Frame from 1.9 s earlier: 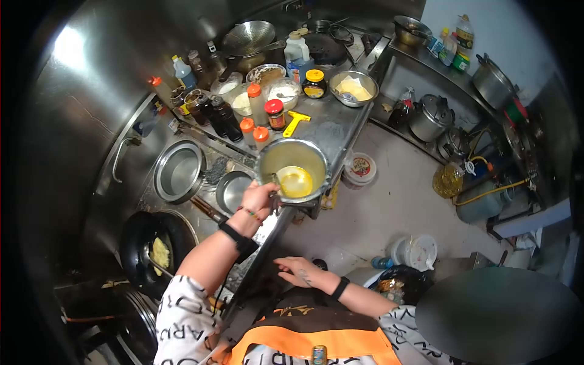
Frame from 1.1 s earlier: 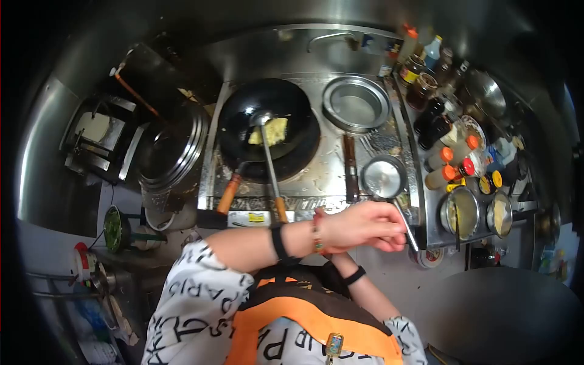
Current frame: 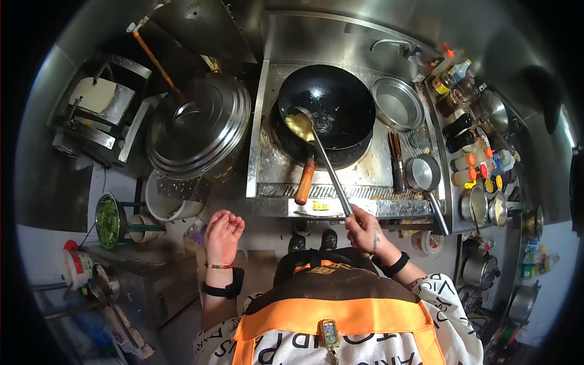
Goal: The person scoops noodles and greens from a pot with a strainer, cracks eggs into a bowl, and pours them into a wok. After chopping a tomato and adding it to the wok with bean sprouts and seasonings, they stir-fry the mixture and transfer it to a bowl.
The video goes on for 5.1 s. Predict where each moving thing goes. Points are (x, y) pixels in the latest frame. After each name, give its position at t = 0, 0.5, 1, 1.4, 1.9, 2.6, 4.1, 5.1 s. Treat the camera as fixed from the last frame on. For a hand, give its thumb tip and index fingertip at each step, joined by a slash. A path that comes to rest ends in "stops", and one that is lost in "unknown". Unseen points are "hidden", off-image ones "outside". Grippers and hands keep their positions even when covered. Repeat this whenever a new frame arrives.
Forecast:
long metal ladle with wooden handle: (328, 167) (323, 173) (344, 179) (338, 163) (344, 168) (443, 141) (507, 132) (515, 138)
fried egg: (299, 126) (301, 130) (301, 124) (294, 116) (292, 116) (372, 42) (489, 120) (490, 120)
left hand: (224, 216)/(226, 214) (246, 218)/(247, 216) (248, 217)/(249, 214) (245, 224)/(245, 221) (247, 224)/(247, 221) (268, 193)/(268, 189) (391, 205)/(390, 204) (398, 199)/(396, 194)
right hand: (348, 221)/(347, 208) (338, 230)/(340, 215) (354, 213)/(350, 211) (355, 200)/(353, 200) (368, 193)/(349, 191) (460, 179)/(451, 163) (514, 143)/(512, 141) (520, 140)/(517, 135)

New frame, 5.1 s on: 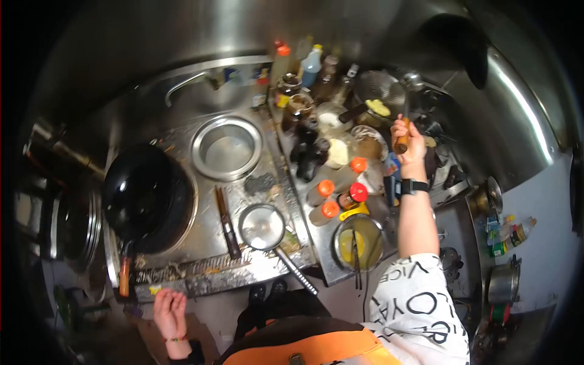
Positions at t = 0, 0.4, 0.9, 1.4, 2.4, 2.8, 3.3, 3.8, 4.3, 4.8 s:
long metal ladle with wooden handle: (401, 123) (229, 219) (161, 240) hidden hidden hidden hidden hidden hidden hidden
left hand: (169, 294)/(167, 290) (239, 295)/(254, 294) (189, 287)/(196, 284) (259, 294)/(266, 294) (447, 307)/(442, 308) (467, 347)/(465, 348) outside outside outside outside
right hand: (410, 122)/(402, 117) (238, 240)/(238, 238) (172, 268)/(174, 267) (320, 311)/(315, 312) outside outside outside outside outside outside

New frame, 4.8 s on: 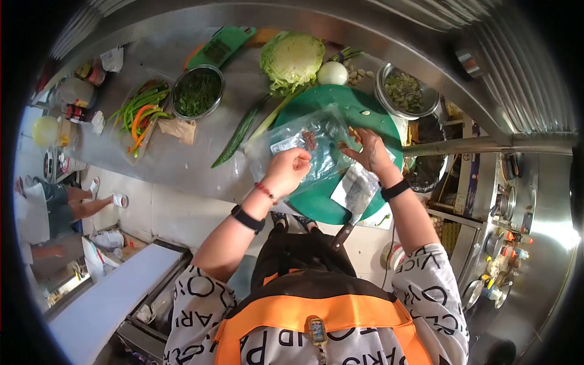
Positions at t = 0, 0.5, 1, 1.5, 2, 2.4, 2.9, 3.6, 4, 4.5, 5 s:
pair of wooden chopsticks: (354, 135) (360, 213) (408, 233) (382, 237) (396, 212) (378, 211) (338, 207) outside outside (99, 352) outside
cleaver with brown handle: (358, 189) (362, 178) (395, 185) (365, 181) (393, 161) (383, 166) hidden hidden hidden hidden hidden
small clear seasoning packet: (308, 140) (325, 166) (342, 194) (344, 207) (342, 220) (332, 213) (294, 273) outside outside outside outside
left hand: (310, 165)/(309, 162) (314, 143)/(320, 132) (342, 192)/(335, 192) (345, 206)/(340, 203) (346, 219)/(345, 215) (338, 221)/(338, 214) (302, 283)/(301, 277) outside outside outside outside
right hand: (351, 151)/(356, 136) (349, 220)/(370, 204) (393, 229)/(397, 222) (375, 226)/(380, 221) (388, 206)/(393, 203) (381, 194)/(384, 199) (316, 251)/(317, 244) outside outside (87, 353)/(93, 353) outside

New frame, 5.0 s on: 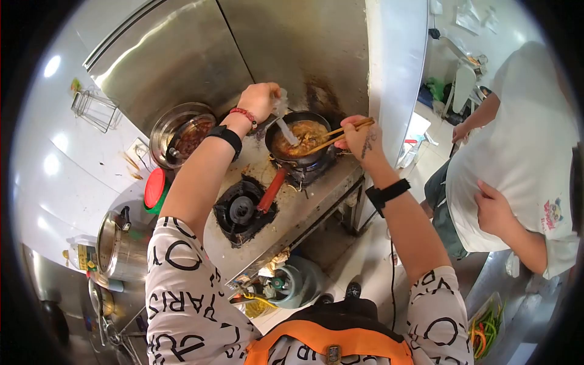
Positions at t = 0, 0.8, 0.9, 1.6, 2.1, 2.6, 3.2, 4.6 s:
pair of wooden chopsticks: (338, 136) (330, 132) (328, 138) (322, 133) (332, 128) (305, 119) (311, 117) (107, 305)
small clear seasoning packet: (282, 109) (280, 100) (281, 95) (278, 90) (195, 146) (184, 302) (219, 285) outside
left hand: (269, 99)/(273, 96) (274, 92)/(276, 87) (275, 92)/(278, 84) (268, 91)/(267, 89) (181, 156)/(183, 150) (165, 278)/(169, 274) (214, 276)/(213, 271) outside
right hand: (348, 122)/(344, 126) (338, 118)/(332, 124) (338, 124)/(332, 129) (333, 117)/(325, 123) (342, 114)/(338, 119) (307, 107)/(306, 111) (362, 120)/(354, 120) (119, 310)/(118, 308)

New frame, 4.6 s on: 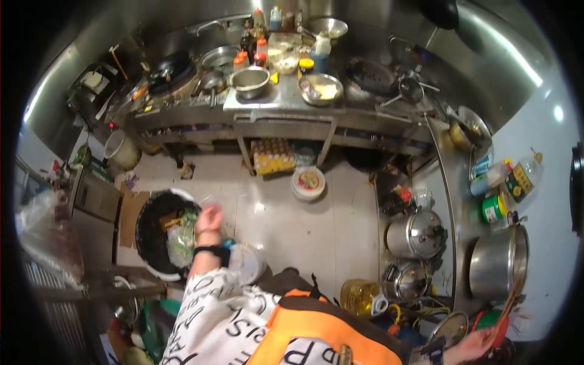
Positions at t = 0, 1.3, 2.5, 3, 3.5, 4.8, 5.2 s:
fried egg: (334, 33) (334, 33) (429, 46) (491, 334) hidden hidden hidden
perforated steel strainer with wooden handle: (328, 28) (323, 23) (444, 39) (509, 340) hidden hidden hidden
pair of wooden chopsticks: (507, 306) (428, 113) (465, 109) outside hidden hidden hidden
left hand: (211, 209)/(210, 205) (280, 28)/(279, 29) (349, 53)/(359, 46) (440, 284)/(458, 286) outside outside outside
right hand: (492, 337)/(494, 330) (445, 128)/(441, 125) (479, 148)/(480, 145) outside unknown

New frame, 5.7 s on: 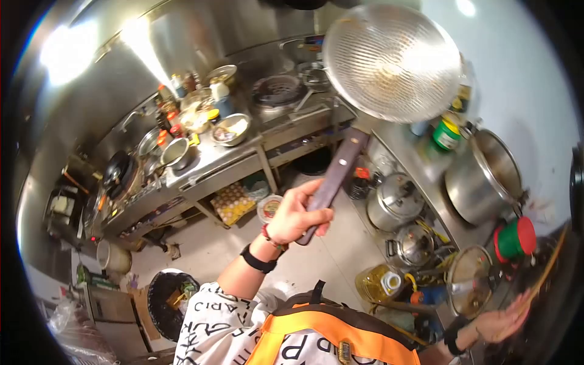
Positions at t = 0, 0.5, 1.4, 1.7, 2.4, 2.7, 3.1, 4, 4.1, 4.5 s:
perforated steel strainer with wooden handle: (391, 64) (186, 78) (218, 79) (225, 73) (225, 73) (225, 73) hidden hidden hidden hidden
pair of wooden chopsticks: (546, 272) (298, 86) (218, 90) (176, 112) (241, 81) (410, 199) outside outside outside outside
left hand: (332, 215)/(337, 189) (189, 138)/(190, 137) (188, 87)/(189, 89) (165, 87)/(170, 87) (185, 133)/(197, 131) (226, 129)/(236, 128) (355, 198)/(365, 200) (398, 328)/(398, 328) (399, 346)/(398, 346) outside
right hand: (519, 311)/(529, 298) (319, 115)/(317, 110) (239, 104)/(239, 103) (195, 130)/(188, 128) (246, 115)/(246, 108) (396, 234)/(406, 226) outside outside outside outside

